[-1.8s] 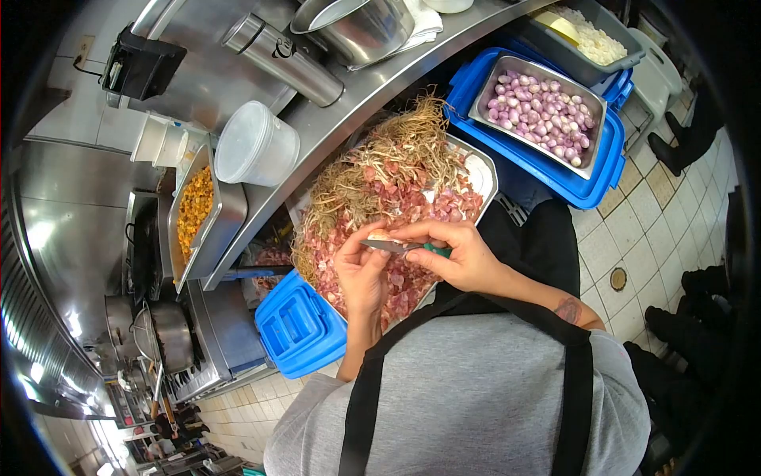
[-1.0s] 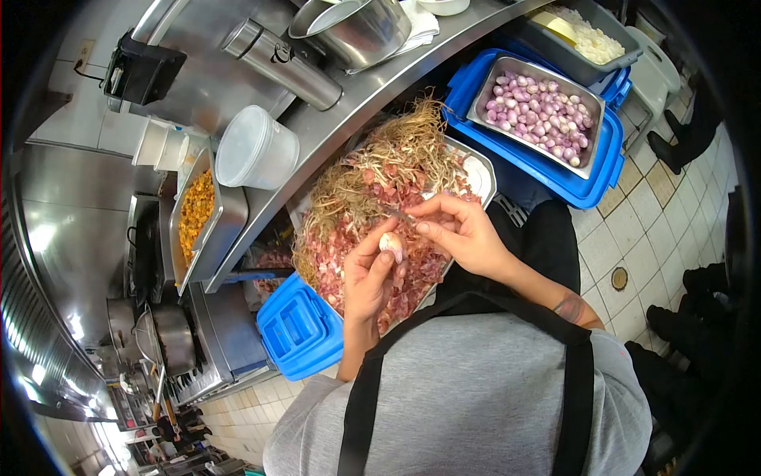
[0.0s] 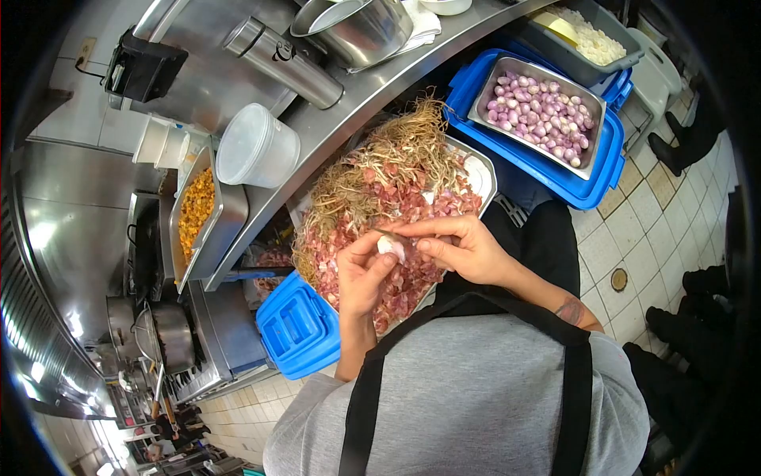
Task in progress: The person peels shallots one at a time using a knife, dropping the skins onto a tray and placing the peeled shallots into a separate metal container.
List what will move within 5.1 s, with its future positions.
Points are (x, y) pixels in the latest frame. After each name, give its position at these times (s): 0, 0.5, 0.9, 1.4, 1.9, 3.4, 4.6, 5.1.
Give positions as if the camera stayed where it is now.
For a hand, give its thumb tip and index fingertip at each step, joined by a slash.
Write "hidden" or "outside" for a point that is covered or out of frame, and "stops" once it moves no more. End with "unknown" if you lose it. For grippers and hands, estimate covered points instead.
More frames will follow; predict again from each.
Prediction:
green-handled paring knife: (410, 239) (410, 250) (410, 249) (412, 220) (408, 255) (412, 238) (408, 249) (405, 249)
small shallot: (390, 248) (383, 242) (385, 244) (392, 244) (381, 246) (383, 232) (379, 236) (379, 240)
left hand: (395, 255)/(395, 224) (386, 252)/(382, 228) (390, 260)/(384, 236) (396, 257)/(395, 230) (385, 259)/(382, 234) (379, 239)/(373, 214) (382, 249)/(371, 225) (389, 253)/(375, 231)
right hand: (422, 250)/(402, 235) (418, 259)/(400, 236) (418, 258)/(399, 239) (425, 238)/(405, 218) (417, 263)/(394, 240) (418, 247)/(401, 220) (416, 258)/(398, 235) (418, 260)/(401, 239)

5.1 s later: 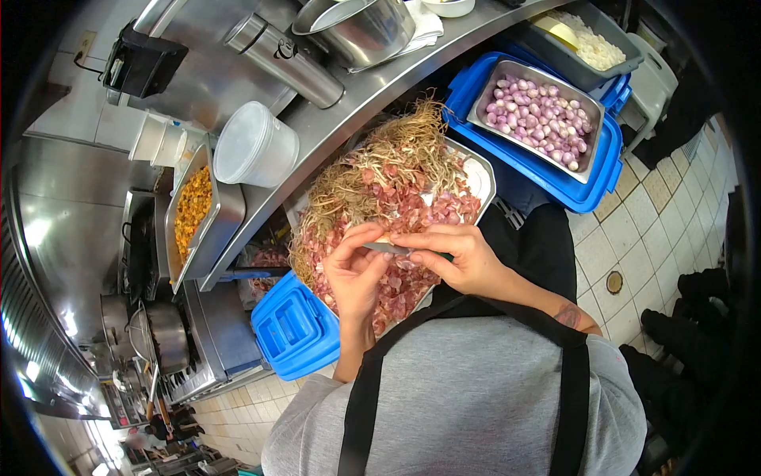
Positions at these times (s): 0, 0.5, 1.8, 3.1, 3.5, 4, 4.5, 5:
green-handled paring knife: (407, 251) (421, 213) (427, 208) (420, 220) (409, 254) (403, 251) (430, 207) (404, 252)
left hand: (389, 255)/(376, 232) (389, 257)/(377, 227) (389, 264)/(366, 218) (379, 255)/(369, 225) (384, 257)/(369, 232) (389, 256)/(373, 231) (382, 255)/(368, 225) (390, 258)/(378, 231)
right hand: (420, 262)/(402, 241) (428, 223)/(414, 204) (429, 221)/(413, 202) (426, 230)/(416, 207) (416, 263)/(396, 240) (416, 259)/(395, 238) (431, 214)/(416, 195) (416, 262)/(396, 241)

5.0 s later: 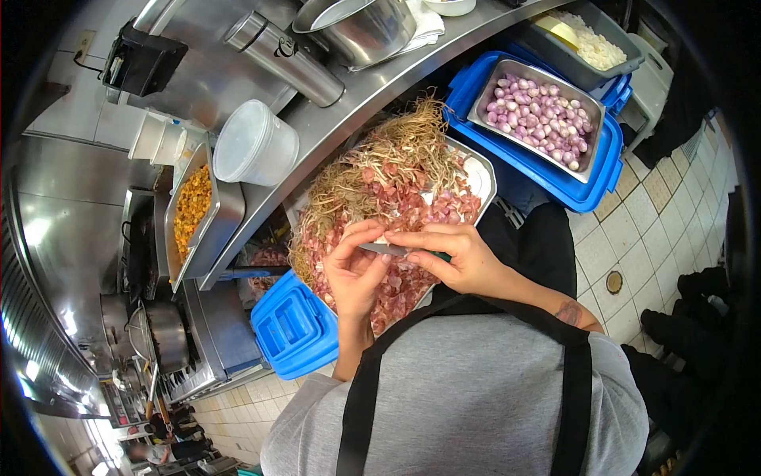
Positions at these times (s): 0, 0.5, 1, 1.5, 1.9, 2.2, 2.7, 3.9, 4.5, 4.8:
green-handled paring knife: (404, 251) (433, 203) (415, 241) (413, 244) (409, 245) (408, 247) (426, 251) (420, 222) (420, 220) (456, 211)
small shallot: (379, 242) (382, 243) (381, 242) (376, 239) (379, 236) (378, 243) (381, 240) (375, 239) (381, 238) (443, 195)
left hand: (391, 257)/(378, 230) (385, 256)/(373, 224) (380, 252)/(372, 221) (386, 246)/(377, 217) (386, 243)/(377, 215) (387, 252)/(378, 224) (388, 254)/(375, 221) (375, 252)/(363, 218) (383, 245)/(378, 223) (415, 275)/(419, 277)
right hand: (417, 262)/(397, 240) (438, 209)/(422, 189) (421, 248)/(403, 224) (417, 253)/(400, 228) (417, 254)/(399, 233) (416, 256)/(401, 237) (425, 244)/(401, 237) (425, 236)/(408, 214) (427, 236)/(412, 213) (459, 227)/(448, 205)

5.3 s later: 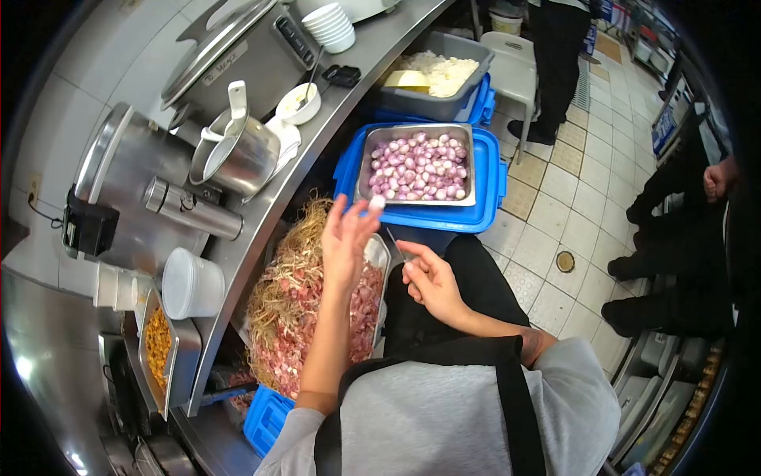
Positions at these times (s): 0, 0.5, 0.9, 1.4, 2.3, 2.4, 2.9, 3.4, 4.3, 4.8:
green-handled paring knife: (401, 253) (388, 279) (383, 297) (373, 316) (383, 341) (384, 342) (359, 368) (315, 343) (309, 329) (297, 328)
left hand: (354, 216)/(347, 198) (299, 319)/(301, 318) (301, 315)/(288, 311) (310, 318)/(293, 309) (294, 331)/(295, 327) (297, 322)/(296, 317) (296, 299)/(286, 302) (295, 335)/(289, 333) (290, 334)/(290, 329) (294, 333)/(296, 327)
right hand: (407, 266)/(398, 249) (390, 289)/(380, 274) (387, 303)/(377, 294) (377, 323)/(368, 315) (393, 350)/(384, 344) (396, 353)/(388, 346) (365, 371)/(356, 365) (307, 342)/(307, 340) (294, 326)/(301, 328) (296, 340)/(298, 328)

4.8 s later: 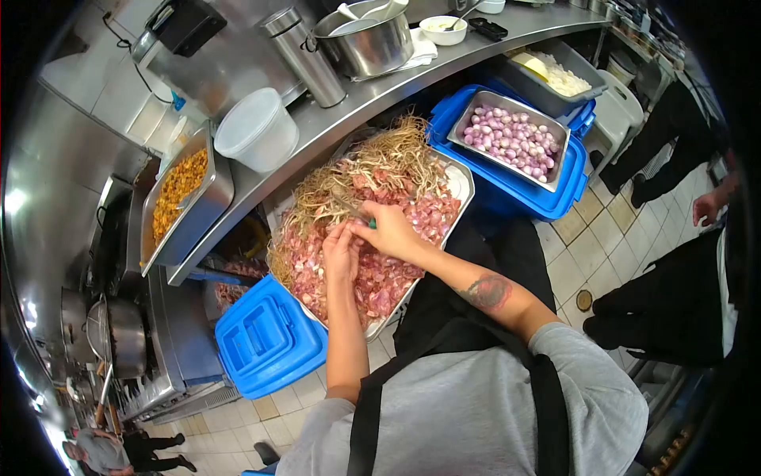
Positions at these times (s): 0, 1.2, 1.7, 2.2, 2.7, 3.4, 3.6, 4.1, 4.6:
green-handled paring knife: (363, 217) (388, 208) (419, 194) (414, 201) (389, 202) (392, 209) (387, 211) (387, 204) (413, 213)
small shallot: (353, 226) (365, 210) (361, 222) (364, 225) (363, 204) (374, 204) (374, 209) (383, 207) (389, 207)
left hand: (349, 226)/(353, 220) (372, 211)/(369, 202) (356, 227)/(358, 222) (370, 233)/(365, 221) (362, 209)/(361, 195) (377, 212)/(367, 195) (376, 214)/(365, 201) (387, 216)/(376, 200) (390, 212)/(386, 194)
right hand: (356, 229)/(362, 218) (390, 219)/(383, 197) (421, 207)/(419, 187) (416, 215)/(412, 199) (398, 216)/(394, 208) (392, 219)/(385, 200) (391, 217)/(386, 198) (393, 210)/(391, 204) (409, 198)/(404, 199)

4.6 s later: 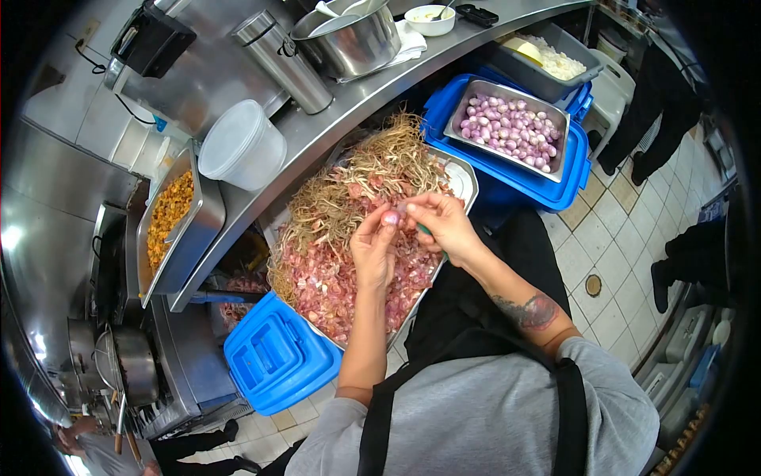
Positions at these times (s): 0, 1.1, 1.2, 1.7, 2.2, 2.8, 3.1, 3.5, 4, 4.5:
green-handled paring knife: (416, 224) (410, 219) (423, 228) (400, 227) (423, 222) (400, 227) (425, 220) (402, 234) (399, 234) (424, 223)
left hand: (392, 224)/(386, 204) (391, 233)/(384, 213) (393, 232)/(385, 210) (386, 229)/(374, 213) (386, 232)/(377, 211) (391, 234)/(381, 218) (385, 235)/(378, 212) (384, 233)/(376, 217) (385, 234)/(378, 217) (379, 231)/(374, 208)
right hand: (411, 208)/(405, 209) (407, 230)/(394, 221) (417, 213)/(404, 207) (402, 235)/(393, 213) (417, 212)/(404, 200) (407, 236)/(398, 216) (419, 213)/(410, 203) (407, 243)/(395, 222) (407, 243)/(395, 224) (420, 216)/(411, 205)

